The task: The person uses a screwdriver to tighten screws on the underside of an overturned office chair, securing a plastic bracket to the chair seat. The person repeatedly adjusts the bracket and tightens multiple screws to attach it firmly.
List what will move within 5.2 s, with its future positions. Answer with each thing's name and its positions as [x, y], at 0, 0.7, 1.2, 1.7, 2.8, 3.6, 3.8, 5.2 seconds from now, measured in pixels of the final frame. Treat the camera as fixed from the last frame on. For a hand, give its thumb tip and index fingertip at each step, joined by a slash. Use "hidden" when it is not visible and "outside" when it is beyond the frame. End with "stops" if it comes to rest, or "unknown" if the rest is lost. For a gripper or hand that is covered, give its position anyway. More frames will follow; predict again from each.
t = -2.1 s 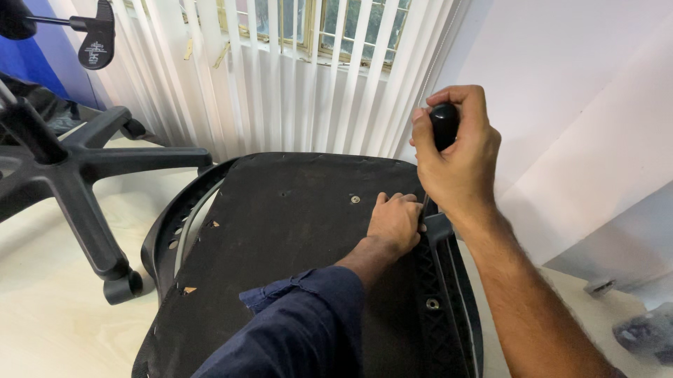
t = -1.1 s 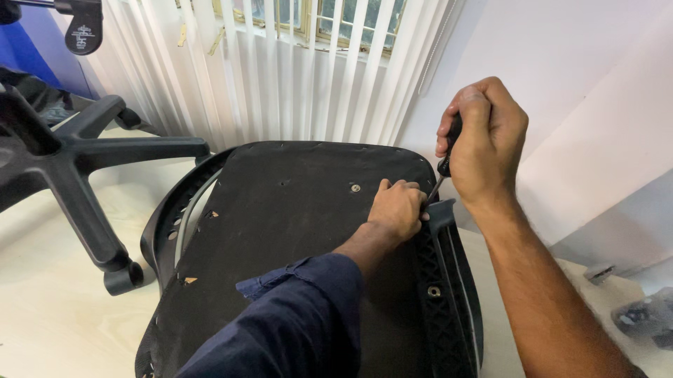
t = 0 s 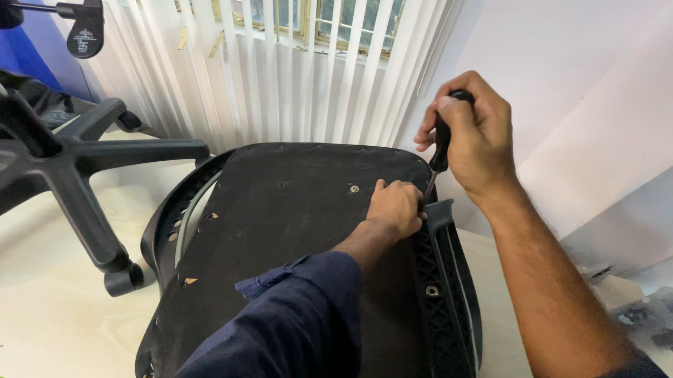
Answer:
black-handled screwdriver: [441, 155] [454, 152] [434, 154] [450, 158] [442, 160] [468, 164] [463, 162] [465, 157]
right hand: [448, 96]/[435, 104] [473, 69]/[471, 109] [434, 91]/[428, 111] [469, 81]/[466, 119] [424, 101]/[431, 113] [500, 75]/[491, 116] [487, 71]/[479, 119] [488, 78]/[477, 114]

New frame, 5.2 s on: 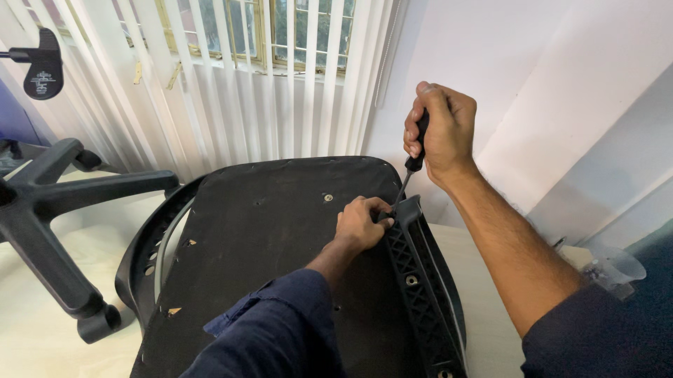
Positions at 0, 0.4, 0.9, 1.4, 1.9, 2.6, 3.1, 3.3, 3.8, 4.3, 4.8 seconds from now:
black-handled screwdriver: [415, 156] [412, 155] [408, 154] [393, 138] [399, 149] [406, 145] [407, 149] [399, 153] [406, 148] [410, 148] [398, 149]
left hand: [391, 223]/[389, 212] [392, 223]/[389, 211] [394, 221]/[390, 211] [400, 209]/[390, 210] stops
right hand: [424, 85]/[420, 117] [415, 84]/[412, 115] [409, 85]/[406, 114] [381, 80]/[377, 104] [394, 81]/[398, 110] [403, 84]/[396, 93] [417, 76]/[412, 108] [391, 82]/[404, 116] [403, 73]/[398, 97] [442, 57]/[420, 102] [381, 77]/[406, 111]

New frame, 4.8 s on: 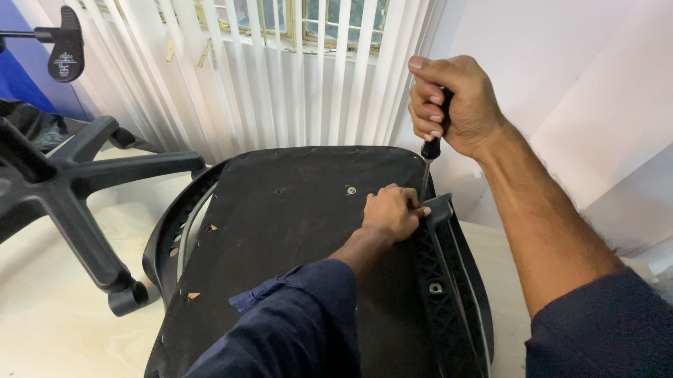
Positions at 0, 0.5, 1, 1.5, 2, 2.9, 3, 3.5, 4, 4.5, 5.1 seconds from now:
black-handled screwdriver: [431, 144] [428, 146] [424, 149] [433, 136] [431, 140] [432, 139] [427, 139] [417, 155] [431, 147] [438, 155] [442, 144]
left hand: [428, 212]/[416, 214] [428, 213]/[417, 214] [431, 217]/[417, 215] [428, 218]/[416, 213] [429, 217]/[415, 214] [416, 211]/[415, 207] [414, 213]/[413, 206] [428, 217]/[414, 211] stops
right hand: [418, 60]/[443, 101] [443, 62]/[420, 97] [396, 73]/[425, 107] [415, 66]/[408, 100] [433, 56]/[416, 110] [428, 90]/[421, 99] [421, 81]/[414, 108] [385, 85]/[407, 130] [420, 76]/[419, 105] [463, 74]/[443, 115] [456, 66]/[456, 79]

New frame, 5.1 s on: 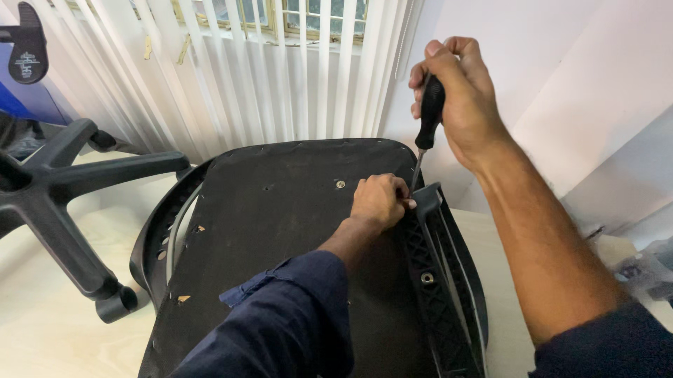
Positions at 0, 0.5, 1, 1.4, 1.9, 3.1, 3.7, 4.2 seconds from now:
black-handled screwdriver: [426, 132] [415, 139] [402, 148] [419, 124] [425, 124] hidden hidden hidden
black office chair seat: [291, 259] [291, 259] [291, 259] [291, 259] [291, 259] [291, 259] [291, 259] [302, 276]
left hand: [414, 204]/[405, 201] [413, 203]/[405, 201] [415, 207]/[401, 204] [404, 202]/[403, 199] [397, 199]/[405, 192] [385, 199]/[395, 190] [396, 203]/[395, 202] [237, 224]/[221, 214]
right hand: [437, 52]/[438, 65] [434, 54]/[408, 83] [367, 87]/[396, 123] [420, 47]/[423, 53] [423, 51]/[418, 60] [392, 260]/[438, 255] [406, 259]/[441, 243] [405, 249]/[447, 240]

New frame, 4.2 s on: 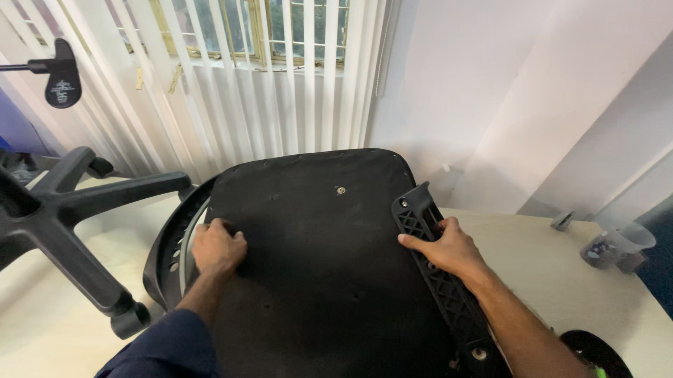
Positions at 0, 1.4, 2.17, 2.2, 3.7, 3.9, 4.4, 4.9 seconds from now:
black office chair seat: [313, 268] [308, 272] [299, 263] [300, 263] [308, 257] stops
left hand: [242, 233]/[225, 225] [209, 256]/[174, 291] [401, 203]/[398, 196] [408, 200]/[407, 191] [415, 189]/[408, 182] [406, 193]/[393, 183] [430, 211]/[387, 189] [426, 213]/[385, 192]
right hand: [403, 239]/[439, 230] [417, 225]/[427, 240] [413, 225]/[423, 245] [413, 225]/[424, 244] [418, 218]/[426, 232] [418, 220]/[427, 233] [418, 221]/[426, 233] [417, 226]/[422, 235]

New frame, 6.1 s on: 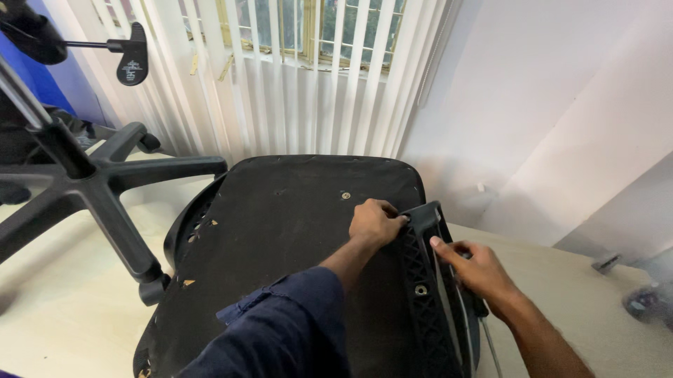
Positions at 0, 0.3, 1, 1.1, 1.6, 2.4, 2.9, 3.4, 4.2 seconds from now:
black-handled screwdriver: [481, 309] [489, 203] [434, 160] [428, 163] [415, 163] [393, 149] [366, 161] [368, 160] [397, 152]
right hand: [436, 242]/[444, 262] [496, 130]/[503, 168] [443, 78]/[446, 123] [434, 87]/[437, 128] [406, 96]/[411, 135] [369, 100]/[369, 98] [331, 145]/[325, 131] [333, 134]/[335, 133] [392, 83]/[388, 114]

